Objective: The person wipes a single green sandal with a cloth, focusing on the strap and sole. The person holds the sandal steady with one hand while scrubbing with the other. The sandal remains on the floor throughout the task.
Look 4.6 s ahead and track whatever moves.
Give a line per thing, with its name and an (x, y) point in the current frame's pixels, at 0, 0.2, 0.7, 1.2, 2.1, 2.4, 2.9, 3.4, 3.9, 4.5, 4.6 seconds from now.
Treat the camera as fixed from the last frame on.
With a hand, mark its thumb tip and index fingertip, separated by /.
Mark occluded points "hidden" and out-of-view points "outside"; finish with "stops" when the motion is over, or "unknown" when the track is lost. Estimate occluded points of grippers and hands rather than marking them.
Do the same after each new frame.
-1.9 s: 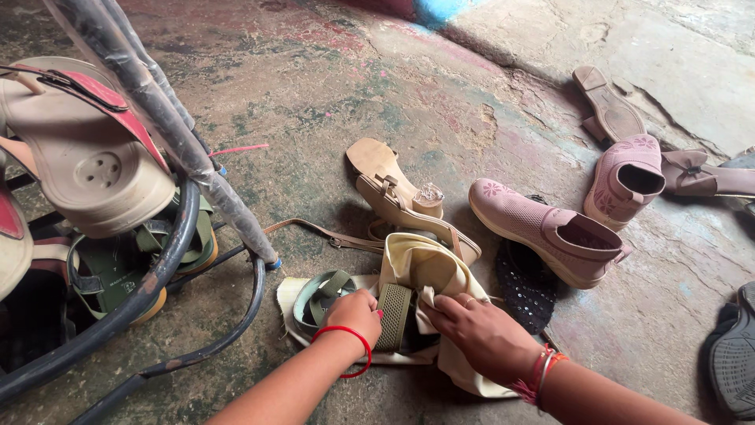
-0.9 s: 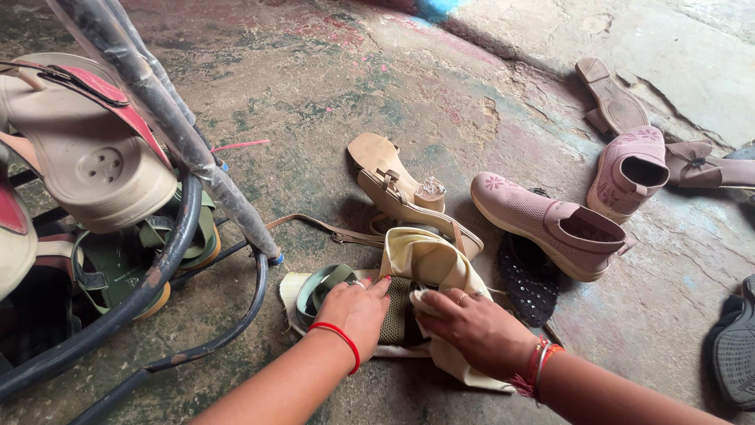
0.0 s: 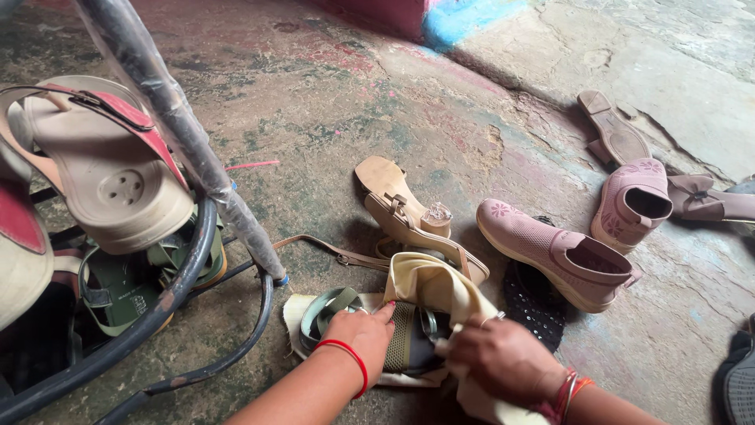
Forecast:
green sandal with woven strap: (387, 338) (389, 337) (389, 337) (389, 337) (391, 336) (389, 335) (389, 335) (388, 334) (391, 327) (403, 353) (403, 344)
cream cloth: (448, 309) (456, 315) (474, 317) (482, 304) (490, 305) (486, 304) (485, 333) (479, 327) (486, 307) (504, 303) (523, 296)
left hand: (367, 355)/(384, 330) (369, 355)/(384, 333) (364, 361)/(383, 331) (368, 359)/(387, 329) (374, 350)/(389, 325) (363, 360)/(387, 324) (363, 363)/(389, 326) (361, 361)/(389, 323) (380, 366)/(394, 294) (380, 365)/(386, 320) (381, 350)/(392, 317)
right hand: (464, 368)/(451, 363) (476, 323)/(455, 300) (493, 312)/(478, 294) (504, 285)/(507, 282) (441, 354)/(448, 343) (441, 332)/(449, 329) (431, 287)/(431, 297) (485, 340)/(463, 305) (486, 296)/(479, 255) (555, 279)/(537, 283) (592, 262)/(567, 264)

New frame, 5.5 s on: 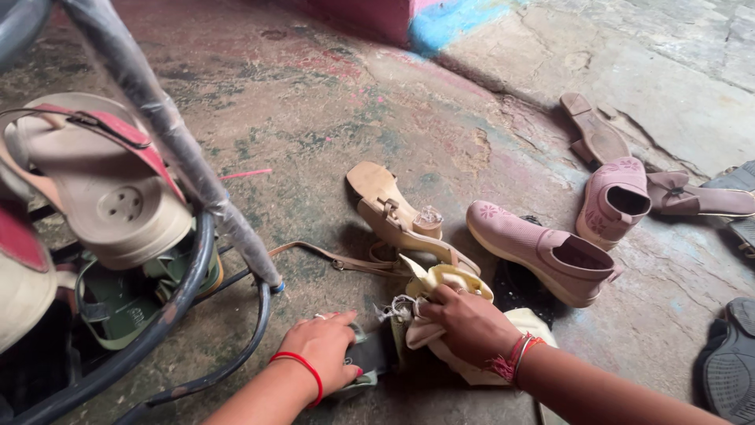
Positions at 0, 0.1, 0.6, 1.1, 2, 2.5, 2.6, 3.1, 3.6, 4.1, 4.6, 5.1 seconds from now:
green sandal with woven strap: (372, 351) (369, 352) (361, 355) (362, 356) (380, 348) (379, 347) (380, 345) (386, 349) (384, 345) (392, 370) (404, 348) (404, 355)
cream cloth: (458, 313) (453, 311) (455, 318) (449, 327) (453, 333) (460, 335) (468, 333) (477, 336) (472, 336) (475, 326) (448, 308) (444, 304)
left hand: (356, 374)/(347, 349) (354, 376)/(345, 347) (343, 379)/(345, 340) (340, 379)/(343, 338) (343, 372)/(347, 334) (341, 371)/(346, 333) (343, 371)/(346, 332) (371, 331)/(396, 313) (402, 338)/(431, 323) (379, 344)/(377, 318) (376, 327)/(366, 325) (380, 328)/(370, 329)
right hand: (440, 330)/(418, 314) (419, 344)/(400, 323) (396, 359)/(386, 342) (387, 378)/(388, 366) (446, 348)/(411, 311) (456, 355)/(425, 348) (468, 342)/(435, 327) (489, 317)/(457, 290) (474, 346)/(444, 322) (481, 306)/(466, 286) (434, 362)/(402, 343) (421, 354)/(400, 352)

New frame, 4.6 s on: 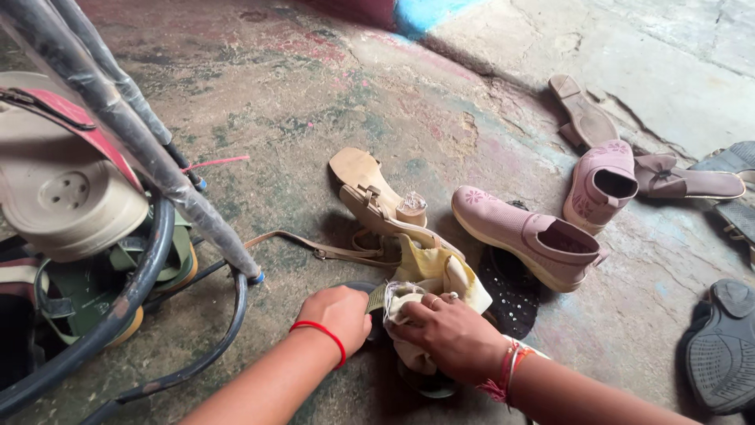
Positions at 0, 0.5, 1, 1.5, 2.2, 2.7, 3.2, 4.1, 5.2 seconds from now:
green sandal with woven strap: (395, 336) (395, 344) (395, 341) (396, 338) (402, 334) (403, 325) (393, 333) (378, 360) (372, 372)
cream cloth: (439, 295) (435, 292) (439, 287) (440, 284) (450, 289) (482, 279) (478, 300) (473, 310) (456, 310)
left hand: (367, 316)/(357, 314) (370, 317)/(361, 318) (368, 316)/(360, 317) (369, 316)/(359, 315) (373, 329)/(358, 326) (375, 343)/(355, 310) (373, 344)/(369, 304) (353, 342)/(383, 331) (347, 358)/(363, 346)
right hand: (425, 350)/(392, 331) (412, 342)/(391, 341) (424, 341)/(404, 338) (425, 351)/(410, 348) (452, 342)/(428, 335) (520, 228)/(498, 206) (507, 265)/(480, 235) (443, 361)/(412, 343) (414, 325)/(379, 305)

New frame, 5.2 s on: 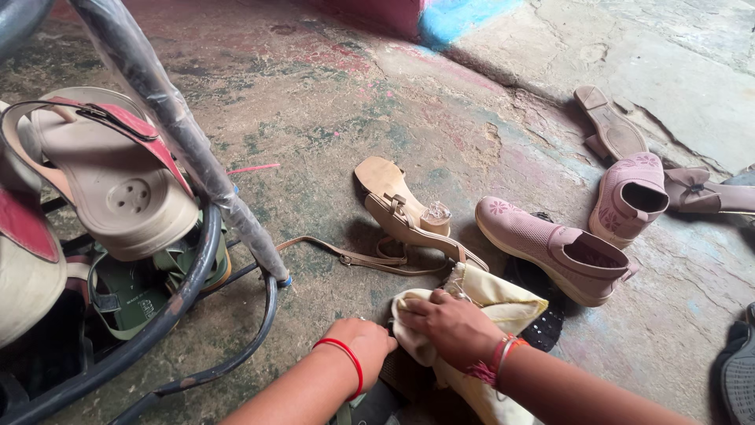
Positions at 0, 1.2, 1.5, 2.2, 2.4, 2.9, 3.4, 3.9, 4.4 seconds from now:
green sandal with woven strap: (389, 380) (379, 359) (379, 355) (373, 358) (370, 360) (378, 357) (378, 355) (374, 346) (397, 326)
cream cloth: (474, 321) (488, 348) (488, 347) (451, 345) (448, 356) (458, 349) (470, 368) (476, 363) (467, 330)
left hand: (365, 364)/(381, 353) (371, 316)/(362, 305) outside/(361, 391) (364, 363)/(369, 362) (365, 352)/(370, 348) (380, 348)/(377, 347) (380, 395)/(366, 382) (388, 414)/(375, 407) (414, 316)/(426, 324)
right hand: (432, 335)/(397, 313) (469, 348)/(446, 333) (477, 352)/(441, 337) (418, 389)/(393, 363) (434, 382)/(410, 350) (421, 383)/(404, 332) (447, 342)/(436, 303) (448, 355)/(439, 316) (455, 319)/(427, 277)

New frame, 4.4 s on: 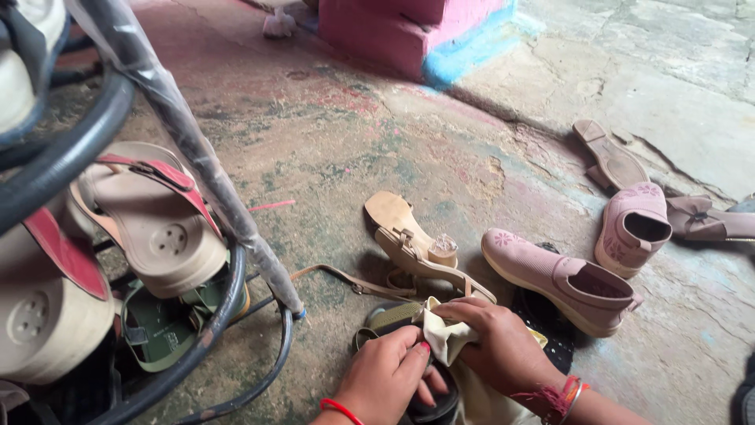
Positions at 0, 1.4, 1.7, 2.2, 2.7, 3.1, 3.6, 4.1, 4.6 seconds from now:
green sandal with woven strap: (407, 357) (388, 323) (395, 334) (406, 326) (379, 359) (378, 352) (369, 369) (378, 369) (375, 366)
cream cloth: (474, 360) (463, 331) (462, 337) (496, 344) (463, 354) (456, 361) (443, 367) (460, 364) (458, 356)
left hand: (423, 347)/(435, 355) (362, 264)/(407, 290) (379, 283)/(400, 290) (434, 333)/(424, 348) (352, 406)/(346, 393) (343, 395)/(355, 368) (337, 399)/(347, 374) (332, 423)/(358, 359) (346, 398)/(365, 370)
right hand: (462, 349)/(434, 308) (437, 397)/(412, 376) (455, 373)/(424, 354) (516, 300)/(514, 262) (430, 404)/(382, 376) (391, 416)/(365, 411) (407, 348)/(372, 329) (433, 382)/(413, 371) (410, 390)/(395, 380)

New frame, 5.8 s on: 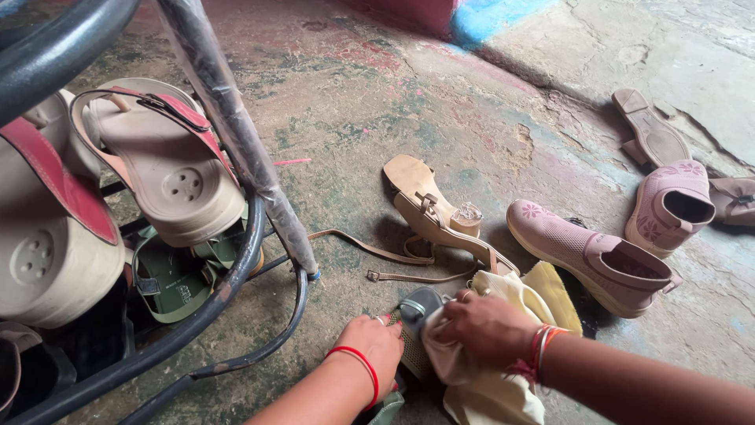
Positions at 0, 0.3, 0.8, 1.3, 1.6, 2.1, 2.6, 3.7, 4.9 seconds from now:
green sandal with woven strap: (407, 348) (410, 354) (406, 350) (405, 350) (407, 349) (411, 352) (422, 342) (430, 356) (432, 352)
cream cloth: (493, 346) (489, 340) (496, 347) (488, 343) (492, 345) (509, 352) (491, 329) (512, 342) (527, 328)
left hand: (391, 388)/(392, 347) (390, 385)/(382, 353) (382, 371)/(392, 336) (385, 376)/(392, 339) (382, 367)/(395, 335) (400, 341)/(407, 335) (405, 328)/(393, 316) (455, 411)/(430, 378) (437, 374)/(418, 360)
right hand: (468, 360)/(431, 343) (450, 309)/(424, 295) (471, 329)/(443, 324) (454, 340)/(429, 335) (461, 349)/(445, 342) (498, 341)/(471, 329) (456, 377)/(424, 370) (501, 315)/(486, 312) (474, 407)/(469, 412)

